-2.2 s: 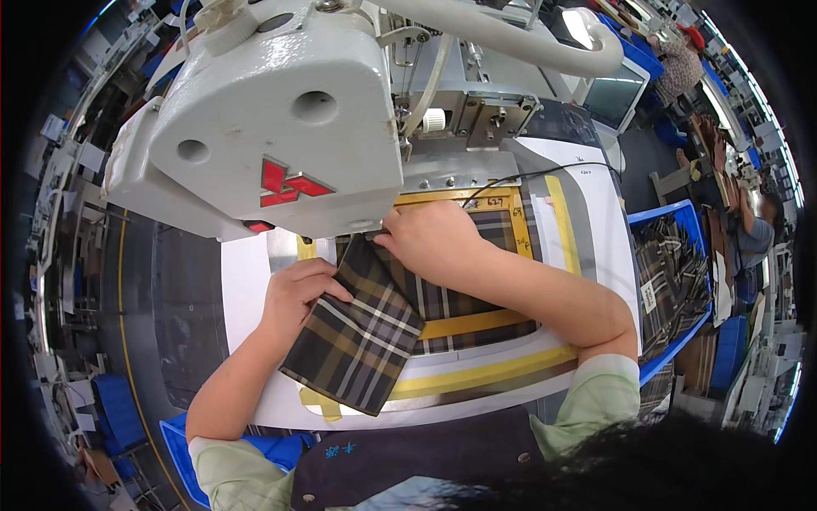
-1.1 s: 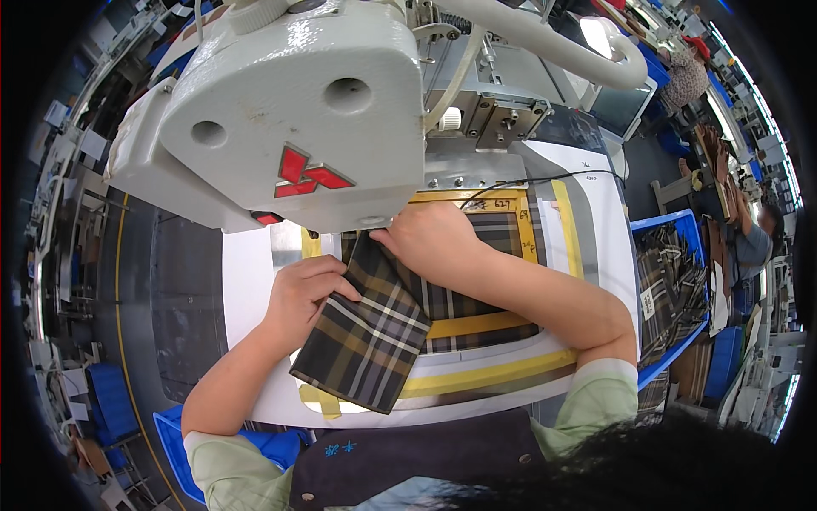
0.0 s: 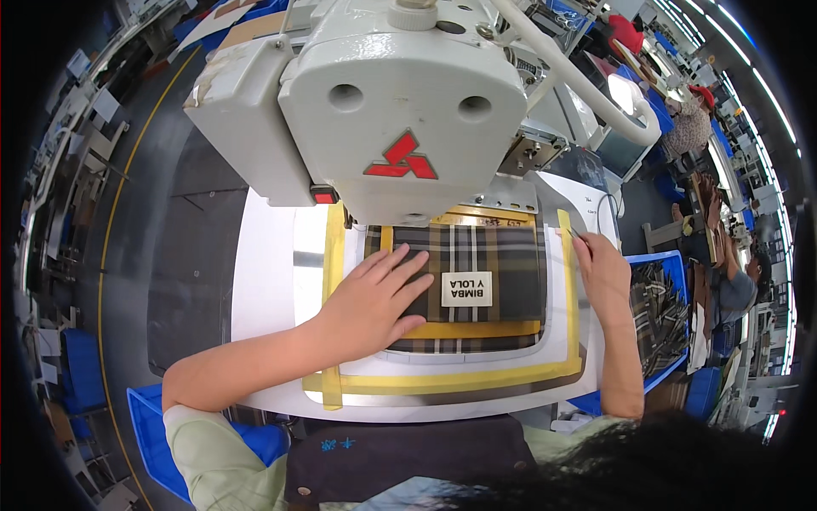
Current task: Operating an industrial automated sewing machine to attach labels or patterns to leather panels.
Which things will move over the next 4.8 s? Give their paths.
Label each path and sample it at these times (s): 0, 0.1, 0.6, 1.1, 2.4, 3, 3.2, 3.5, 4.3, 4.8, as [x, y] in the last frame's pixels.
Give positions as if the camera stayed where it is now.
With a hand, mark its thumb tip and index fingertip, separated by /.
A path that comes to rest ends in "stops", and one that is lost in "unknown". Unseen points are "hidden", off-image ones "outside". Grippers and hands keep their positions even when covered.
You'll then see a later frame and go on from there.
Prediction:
plaid fabric piece with white label: [453, 273] [453, 273] [440, 279] [433, 288] [457, 272] stops
red and black thread snips: [576, 236] [586, 255] [593, 266] stops
left hand: [416, 319]/[427, 275] [415, 308]/[424, 264] [409, 295]/[405, 265] [411, 299]/[406, 279] [362, 293]/[366, 289] [380, 309]/[378, 305] [384, 310]/[382, 306] [367, 312]/[366, 308] [391, 315]/[387, 309] [401, 316]/[390, 313]
right hand: [573, 242]/[577, 237] [584, 258]/[587, 247] [438, 259]/[425, 250] [429, 263]/[411, 243] [619, 163]/[618, 158] [625, 163]/[623, 156] [632, 167]/[633, 161] [623, 170]/[622, 166] [621, 167]/[617, 162] [616, 167]/[613, 164]

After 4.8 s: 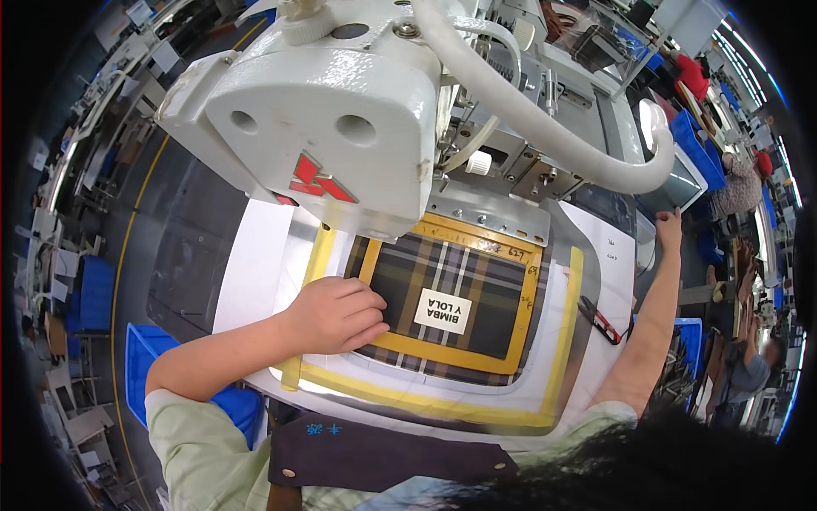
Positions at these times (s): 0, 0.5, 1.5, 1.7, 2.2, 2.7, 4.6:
plaid fabric piece with white label: [447, 295] [447, 295] [447, 295] [447, 295] [450, 293] [441, 302] [430, 308]
red and black thread snips: [600, 322] [600, 322] [600, 322] [600, 322] [595, 309] [393, 230] [611, 350]
left hand: [381, 324]/[371, 319] [381, 335]/[369, 329] [370, 329]/[366, 326] [373, 332]/[367, 328] [379, 338]/[395, 302] [377, 345]/[392, 304] [384, 342]/[402, 298]
right hand: [659, 220]/[655, 216] [665, 234]/[664, 227] [659, 243]/[656, 232] [604, 307]/[605, 288] [580, 313]/[590, 289] [396, 243]/[420, 235] [428, 283]/[416, 265]

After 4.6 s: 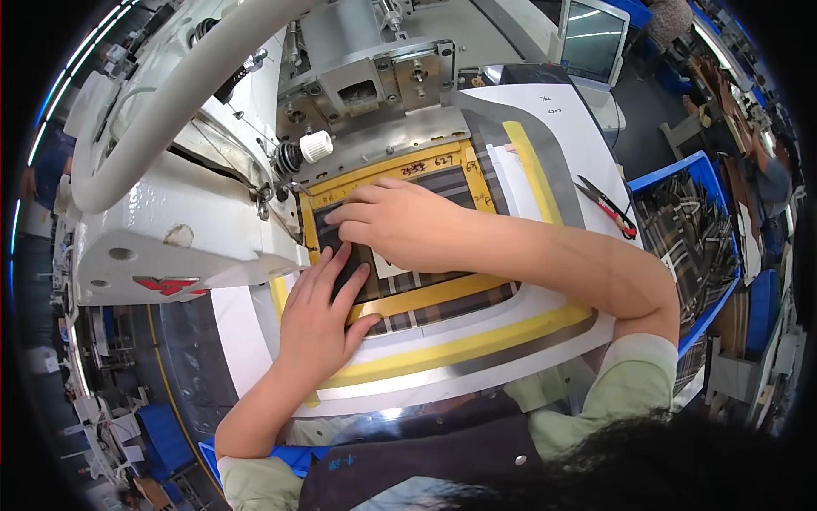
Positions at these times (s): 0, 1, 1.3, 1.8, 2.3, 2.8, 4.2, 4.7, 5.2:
plaid fabric piece with white label: [387, 262] [402, 259] [405, 261] [403, 264] [402, 267] [399, 255] [411, 244] [438, 243] [417, 244]
right hand: [378, 241]/[356, 231] [354, 228]/[330, 216] [354, 227]/[331, 216] [353, 232]/[336, 223] [358, 230]/[343, 222] [378, 233]/[361, 217] [453, 251]/[456, 198] [454, 240]/[459, 192] [465, 227]/[466, 188]

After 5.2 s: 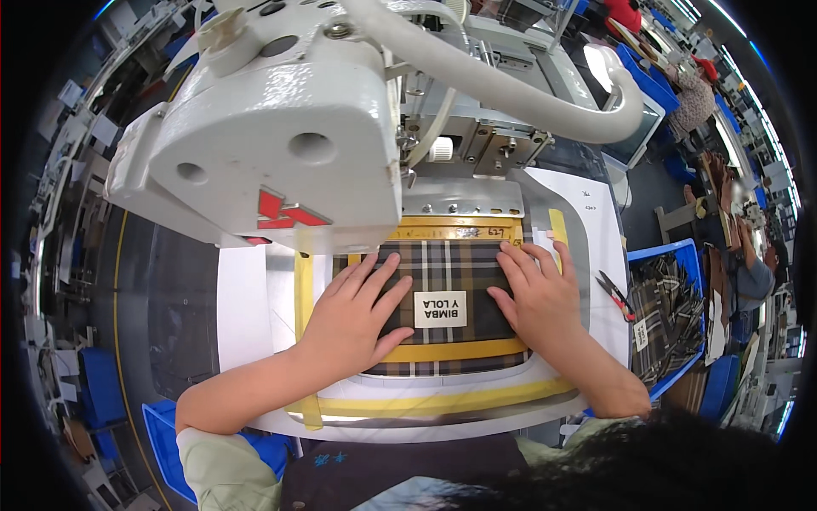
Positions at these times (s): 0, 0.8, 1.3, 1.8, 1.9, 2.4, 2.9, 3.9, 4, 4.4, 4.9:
plaid fabric piece with white label: [440, 291] [440, 292] [436, 294] [438, 295] [442, 295] [444, 308] [433, 314] [390, 305] [386, 305] [391, 303] [379, 296]
left hand: [402, 332]/[404, 279] [399, 330]/[402, 283] [391, 329]/[397, 283] [424, 326]/[420, 282] [438, 328]/[434, 283] [449, 323]/[456, 281] [450, 323]/[452, 288] [452, 331]/[455, 307] [450, 331]/[452, 308] [433, 354]/[437, 332] [420, 360]/[427, 330]
right hand: [494, 290]/[504, 255] [496, 291]/[502, 258] [491, 294]/[495, 261] [483, 300]/[489, 266] [481, 300]/[488, 267] [474, 304]/[476, 273] [472, 309]/[471, 279] [483, 348]/[464, 337] [479, 350]/[461, 337] [472, 351]/[455, 337] [464, 342]/[444, 327]

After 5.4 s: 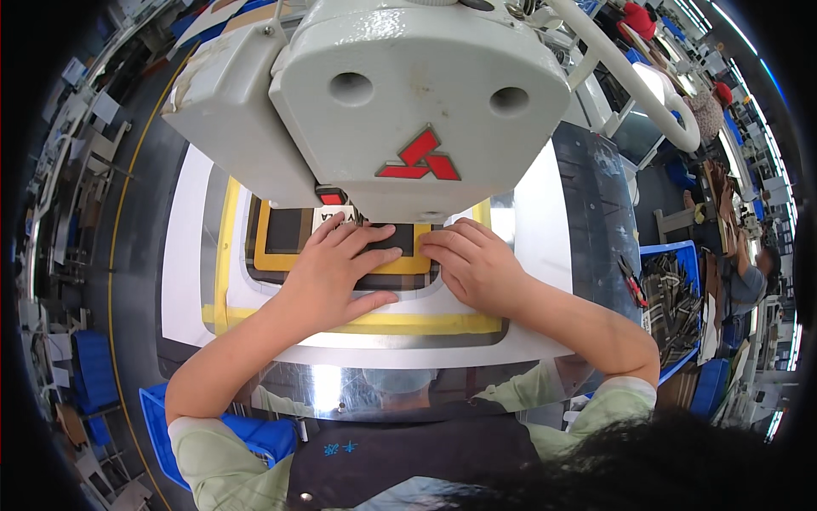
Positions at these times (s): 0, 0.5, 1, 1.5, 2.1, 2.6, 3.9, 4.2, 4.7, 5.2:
plaid fabric piece with white label: [313, 225] [263, 210] [262, 202] [284, 192] [436, 171] [436, 171] [528, 320] [524, 328] stops
red and black thread snips: [633, 284] [633, 284] [633, 284] [633, 284] [633, 284] [633, 284] [556, 225] [554, 236] [535, 239] [533, 244]
left hand: [391, 296]/[392, 252] [363, 254]/[347, 220] [357, 260]/[356, 209] [360, 258]/[360, 234] [358, 293]/[361, 279] [334, 264]/[337, 259] [437, 316]/[455, 302] [461, 276]/[483, 237] [466, 280]/[497, 229] [470, 285]/[501, 233]
right hand: [446, 267]/[423, 251] [432, 226]/[416, 213] [425, 224]/[411, 209] [414, 239]/[422, 195] [518, 244]/[516, 196] [525, 234]/[527, 229] [537, 229]/[543, 216] [533, 245]/[539, 232] [528, 249]/[528, 229] [523, 252]/[521, 222]

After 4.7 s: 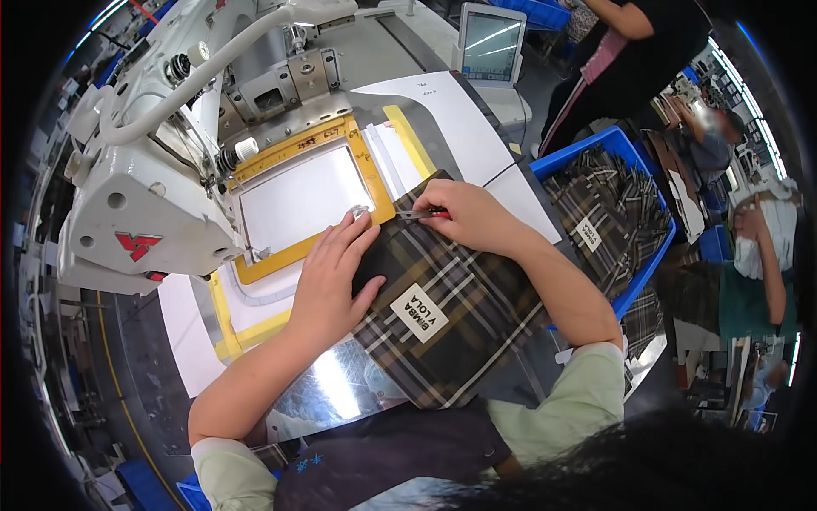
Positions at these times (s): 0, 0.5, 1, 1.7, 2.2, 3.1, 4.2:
plaid fabric piece with white label: [444, 296] [439, 297] [434, 309] [420, 302] [422, 305] [443, 307] [416, 286]
red and black thread snips: [428, 213] [424, 219] [437, 236] [425, 253] [413, 256] [517, 117] hidden
left hand: [375, 278]/[375, 227] [379, 280]/[379, 229] [387, 281]/[379, 245] [372, 268]/[369, 232] [376, 274]/[376, 236] [374, 279]/[374, 246] [327, 349]/[328, 309]
right hand: [424, 225]/[417, 208] [419, 230]/[404, 207] [425, 246]/[408, 227] [399, 266]/[414, 240] [393, 271]/[421, 254] [509, 123]/[514, 118] [393, 189]/[402, 181]

